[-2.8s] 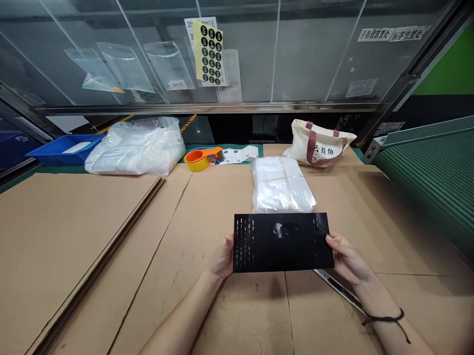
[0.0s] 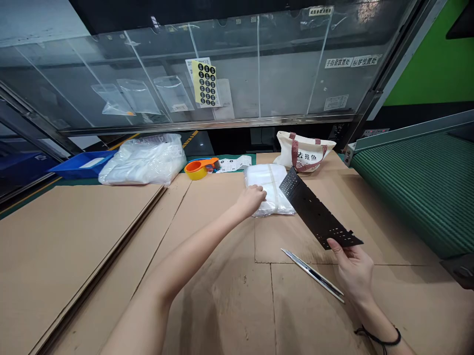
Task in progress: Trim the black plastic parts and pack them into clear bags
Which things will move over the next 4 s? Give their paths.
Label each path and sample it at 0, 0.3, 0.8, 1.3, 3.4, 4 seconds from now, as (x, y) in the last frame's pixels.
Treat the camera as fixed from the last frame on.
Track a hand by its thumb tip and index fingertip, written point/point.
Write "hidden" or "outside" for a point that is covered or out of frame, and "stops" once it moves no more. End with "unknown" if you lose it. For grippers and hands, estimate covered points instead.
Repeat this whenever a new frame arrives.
black perforated plastic panel: (317, 211) (316, 211) (306, 217) (295, 220) (267, 253) (210, 260)
clear plastic bag: hidden hidden hidden (266, 195) (267, 253) (209, 258)
left hand: (263, 199)/(261, 200) (266, 198)/(261, 197) (268, 196)/(262, 197) (268, 186)/(265, 189) (284, 310)/(279, 325) (201, 266)/(205, 267)
right hand: (328, 239)/(328, 236) (326, 241)/(327, 236) (322, 244)/(318, 239) (311, 244)/(307, 243) (279, 298)/(277, 305) (251, 313)/(224, 299)

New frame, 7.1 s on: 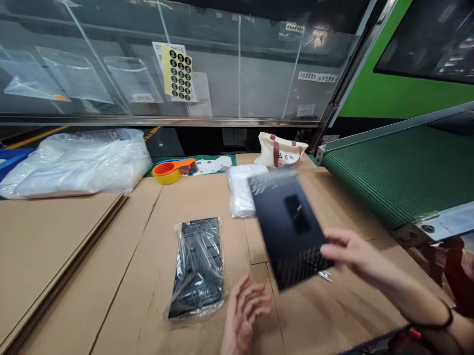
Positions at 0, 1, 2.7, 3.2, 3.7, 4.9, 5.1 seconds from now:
black perforated plastic panel: (291, 227) (251, 317) hidden (250, 319) (250, 320) (281, 284) (260, 247)
silver utility knife: (324, 275) (268, 263) (264, 270) (262, 267) (263, 267) (277, 274) (279, 275)
left hand: (240, 328)/(248, 283) (246, 290)/(255, 283) unknown
right hand: (321, 254)/(317, 253) (279, 267)/(260, 261) (281, 277)/(260, 265) (282, 273)/(259, 261) (281, 273)/(260, 261) unknown

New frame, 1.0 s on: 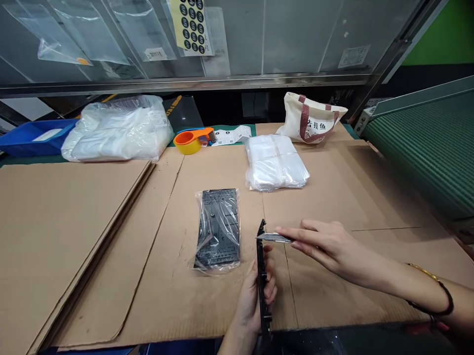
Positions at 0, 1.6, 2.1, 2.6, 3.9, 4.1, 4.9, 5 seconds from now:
black perforated plastic panel: (263, 278) hidden (262, 279) (262, 280) (295, 257) (276, 220) (298, 211) (298, 212)
silver utility knife: (285, 238) (280, 244) (278, 240) (278, 240) (295, 247) stops
right hand: (297, 242)/(275, 233) (298, 252)/(275, 237) (299, 248)/(275, 233) (298, 248)/(275, 233) unknown

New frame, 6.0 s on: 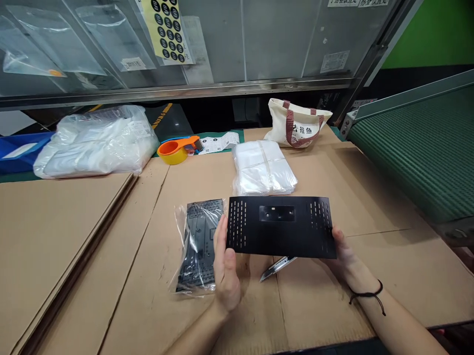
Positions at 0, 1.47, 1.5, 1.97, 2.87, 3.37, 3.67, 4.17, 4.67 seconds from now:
black perforated plastic panel: (281, 227) (279, 230) (279, 230) (281, 229) (326, 187) (331, 186) (324, 188) (309, 197) (292, 210)
left hand: (227, 249)/(224, 221) (248, 256)/(221, 227) (248, 256)/(221, 227) (248, 259)/(221, 229) (262, 245)/(274, 225) (257, 179)/(258, 186) (262, 178)/(256, 178) (264, 176)/(259, 177) (262, 172)/(256, 175)
right hand: (333, 227)/(307, 223) (307, 230)/(332, 197) (308, 230)/(332, 197) (309, 231)/(327, 198) (353, 209)/(344, 209) (351, 210)/(342, 207) (341, 214)/(331, 211) (328, 225)/(315, 217) (319, 233)/(308, 229)

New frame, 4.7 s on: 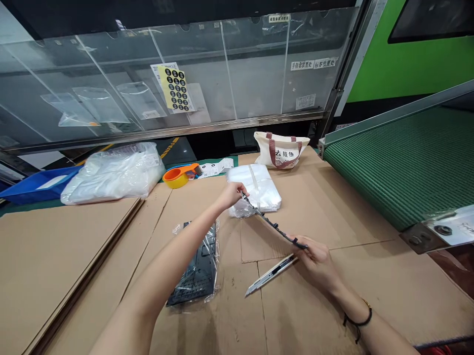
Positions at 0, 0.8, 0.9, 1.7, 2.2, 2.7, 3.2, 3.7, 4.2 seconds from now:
black perforated plastic panel: (273, 225) (277, 219) (281, 218) (287, 250) (255, 251) (261, 238) (243, 240) (228, 256) (225, 255)
clear plastic bag: (250, 194) (245, 197) (245, 197) (252, 208) (250, 247) (259, 238) (249, 245) (233, 260) (231, 259)
left hand: (250, 192)/(245, 195) (238, 180)/(238, 182) (238, 187)/(237, 185) (264, 223)/(268, 209) (290, 266)/(296, 243) (287, 306)/(295, 274) (272, 313)/(277, 303) (196, 287)/(212, 257) (216, 284)/(217, 261)
right hand: (296, 245)/(287, 242) (293, 241)/(293, 251) (297, 238)/(294, 240) (300, 286)/(295, 284) (277, 294)/(274, 287) (279, 294)/(273, 284) (271, 295)/(248, 276) (266, 297)/(243, 291) (274, 287)/(251, 277)

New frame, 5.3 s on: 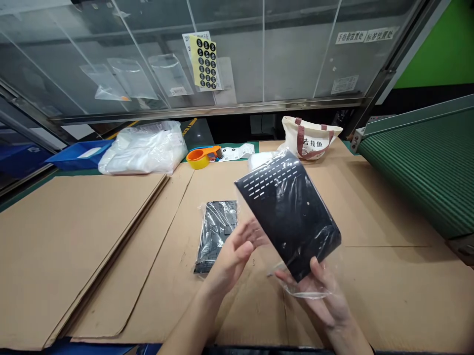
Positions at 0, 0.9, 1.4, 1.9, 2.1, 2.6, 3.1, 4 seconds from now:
black perforated plastic panel: (290, 212) (267, 222) (239, 228) (216, 232) (207, 234) (218, 235) (214, 233) (196, 214)
clear plastic bag: (290, 217) (267, 225) (239, 231) (215, 235) (207, 237) (220, 238) (214, 234) (195, 214)
left hand: (255, 242)/(262, 216) (249, 230)/(244, 214) unknown
right hand: (312, 257)/(301, 245) (311, 274)/(291, 250) (312, 265)/(310, 227) (274, 285)/(265, 285) (274, 288)/(266, 288) (284, 284)/(275, 284) (292, 280)/(285, 279) (398, 220)/(387, 210)

